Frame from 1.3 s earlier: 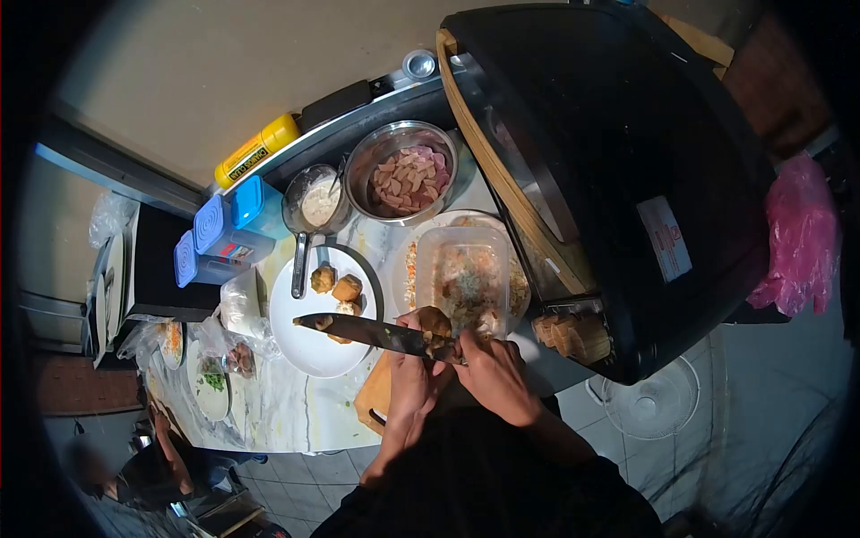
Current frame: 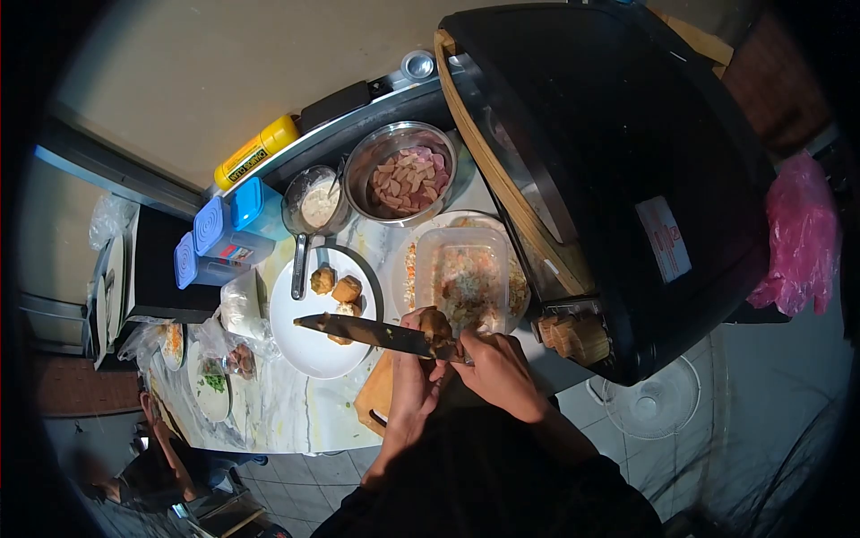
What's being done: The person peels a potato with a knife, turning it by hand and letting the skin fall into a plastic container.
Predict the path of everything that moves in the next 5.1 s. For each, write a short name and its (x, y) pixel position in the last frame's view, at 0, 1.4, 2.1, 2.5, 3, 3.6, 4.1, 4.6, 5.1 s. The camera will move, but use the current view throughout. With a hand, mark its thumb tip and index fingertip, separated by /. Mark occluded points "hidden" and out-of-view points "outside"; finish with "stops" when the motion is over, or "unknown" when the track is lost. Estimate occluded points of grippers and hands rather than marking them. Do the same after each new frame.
large kitchen knife: (390, 338) (437, 264) (440, 262) (433, 256) (430, 255) (390, 352) (387, 348) stops
left hand: (412, 323)/(433, 311) (398, 321)/(427, 323) (401, 321)/(428, 323) (396, 317)/(426, 320) (399, 313)/(427, 314) (411, 314)/(430, 309) (398, 313)/(418, 308) (399, 307)/(419, 310) (402, 315)/(424, 315)
right hand: (453, 359)/(464, 347) (463, 322)/(473, 319) (466, 319)/(477, 315) (460, 313)/(473, 312) (460, 310)/(472, 312) (455, 363)/(464, 339) (451, 360)/(457, 331) (452, 359)/(456, 328) (451, 355)/(460, 338)

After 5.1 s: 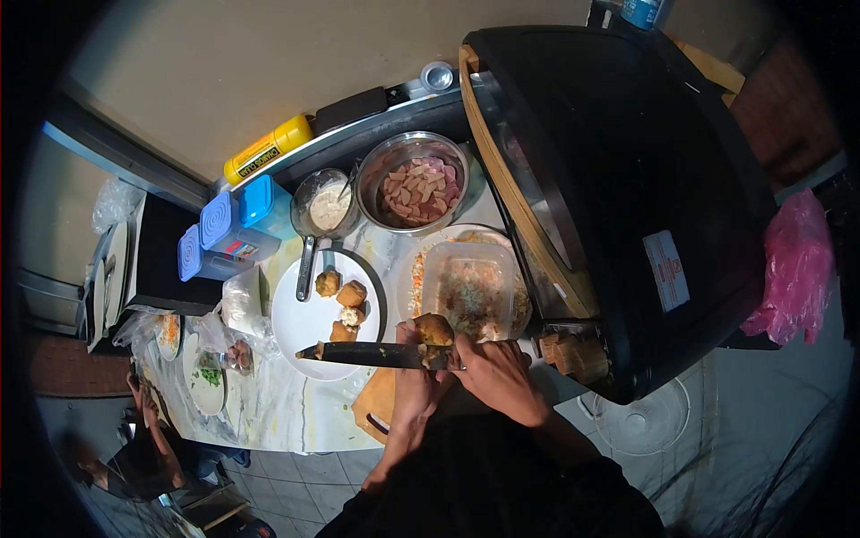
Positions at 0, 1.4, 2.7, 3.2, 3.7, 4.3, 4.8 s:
partly peeled potato: (433, 331) (431, 340) (430, 359) (433, 362) (432, 352) stops
large kitchen knife: (391, 355) (388, 364) (387, 383) (387, 380) (453, 277) (460, 281) (464, 330)
left hand: (411, 326)/(431, 327) (407, 336)/(421, 335) (402, 357)/(418, 353) (407, 357)/(420, 351) (397, 345)/(430, 328) (394, 341)/(425, 323) (398, 345)/(432, 323)
right hand: (454, 367)/(464, 350) (455, 379)/(463, 359) (452, 395)/(464, 374) (452, 391)/(466, 376) (475, 339)/(488, 346) (487, 340)/(487, 356) (479, 356)/(475, 358)

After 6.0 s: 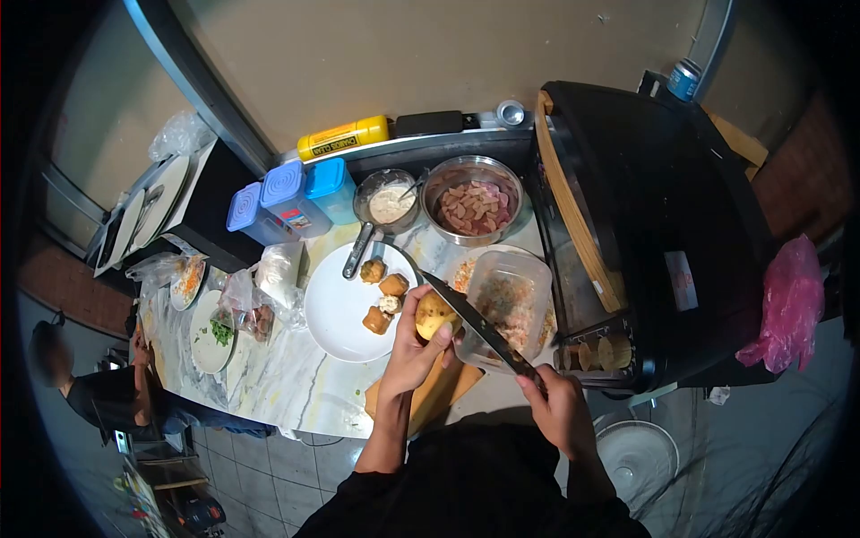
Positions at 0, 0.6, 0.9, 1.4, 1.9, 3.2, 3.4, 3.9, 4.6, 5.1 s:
partly peeled potato: (435, 316) (422, 305) (427, 313) (437, 322) (448, 324) (453, 327) (453, 326) (458, 321) (467, 317) (470, 314)
large kitchen knife: (489, 335) (511, 367) (522, 371) (527, 378) (535, 381) (545, 379) stops
left hand: (452, 324)/(436, 284) (448, 341)/(426, 265) (453, 358)/(438, 271) (467, 363)/(453, 287) (480, 358)/(466, 292) (489, 349)/(476, 299) (490, 348)/(477, 300) (494, 346)/(481, 295) (499, 351)/(485, 287) (503, 348)/(486, 285)
right hand: (519, 380)/(532, 385) (547, 417)/(569, 415) (560, 428)/(586, 414) (561, 434)/(591, 427) (568, 433)/(593, 424) (567, 424)/(591, 413) (567, 425)/(592, 411) (566, 426)/(589, 420) (564, 425)/(585, 425) (566, 428)/(585, 429)

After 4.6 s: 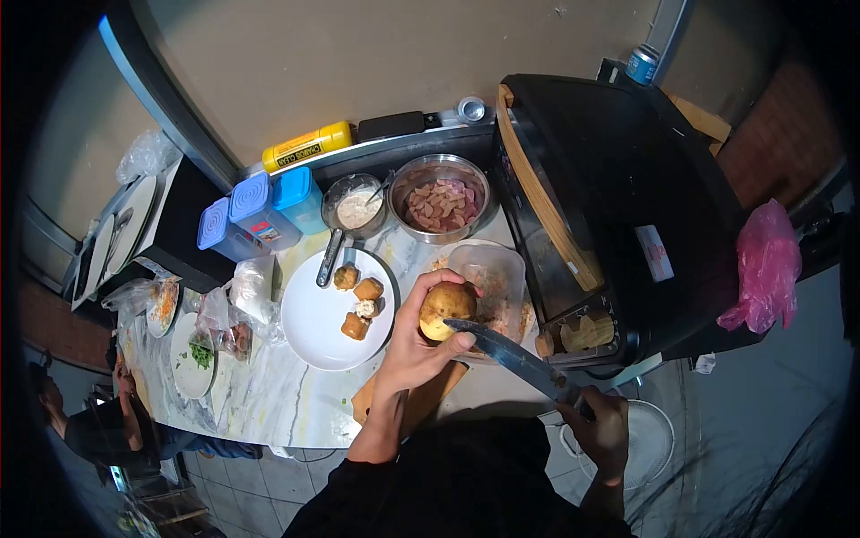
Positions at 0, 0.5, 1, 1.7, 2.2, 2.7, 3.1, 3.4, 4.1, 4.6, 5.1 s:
partly peeled potato: (446, 309) (450, 306) (454, 307) (450, 308) (449, 309) (448, 309) (454, 311) (460, 307) (469, 312) (466, 304) (462, 305)
left hand: (483, 339)/(461, 278) (486, 336)/(461, 275) (487, 340)/(466, 277) (479, 324)/(463, 280) (476, 316)/(461, 284) (477, 316)/(460, 285) (484, 320)/(468, 285) (487, 336)/(472, 281) (494, 335)/(483, 289) (494, 342)/(477, 278) (491, 340)/(470, 270)
right hand: (555, 407)/(577, 405) (558, 410)/(577, 410) (556, 408)/(576, 411) (543, 407)/(563, 406) (541, 405)/(560, 403) (539, 404)/(559, 398) (542, 403)/(557, 390) (548, 407)/(565, 404) (540, 402)/(559, 410) (547, 406)/(563, 407) (546, 408)/(566, 412)

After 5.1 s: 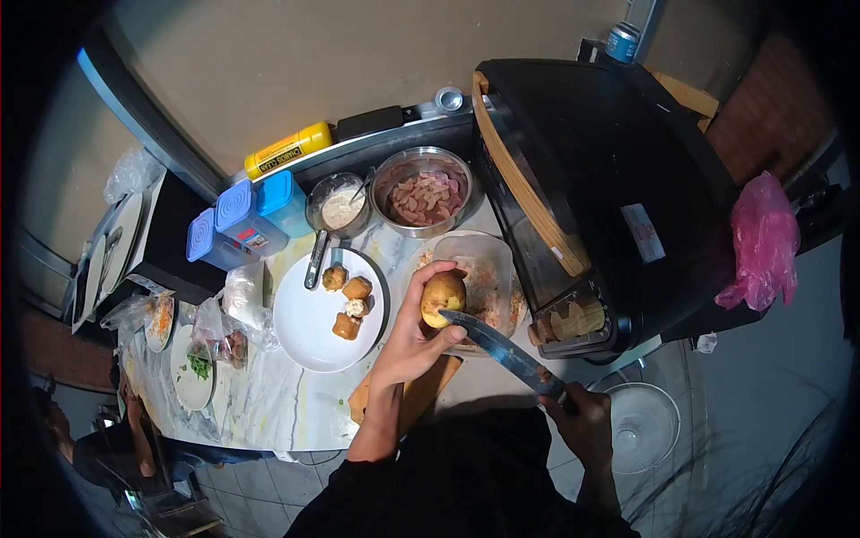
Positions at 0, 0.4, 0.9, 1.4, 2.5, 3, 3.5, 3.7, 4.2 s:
left hand: (475, 333)/(450, 263) (475, 328)/(454, 272) (474, 330)/(452, 268) (471, 335)/(451, 274) (471, 320)/(458, 282) (475, 320)/(460, 284) (472, 316)/(459, 283) (480, 323)/(466, 288) (479, 320)/(464, 286)

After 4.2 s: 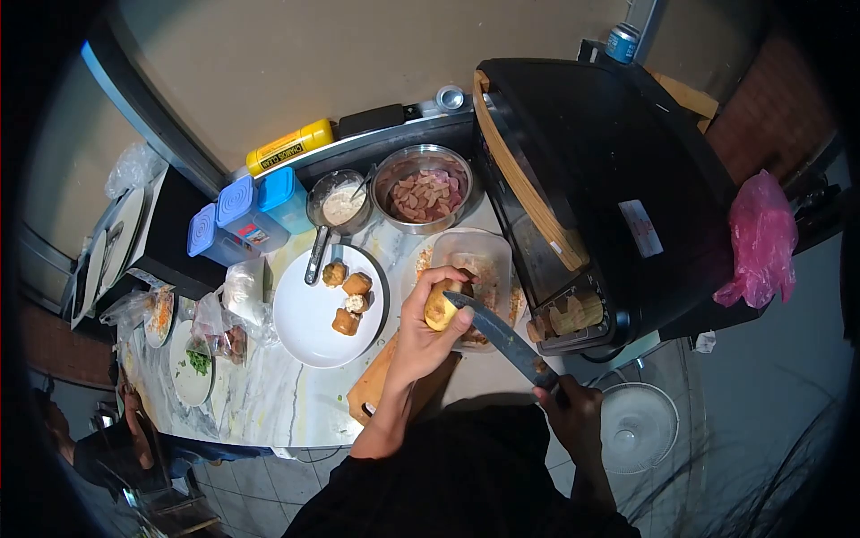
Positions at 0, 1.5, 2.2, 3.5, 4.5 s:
partly peeled potato: (445, 304) (448, 307) (435, 301) (428, 305) (425, 308)
left hand: (479, 313)/(464, 279) (423, 285)/(448, 271) (466, 332)/(439, 270) (460, 328)/(429, 279) (461, 327)/(428, 284)

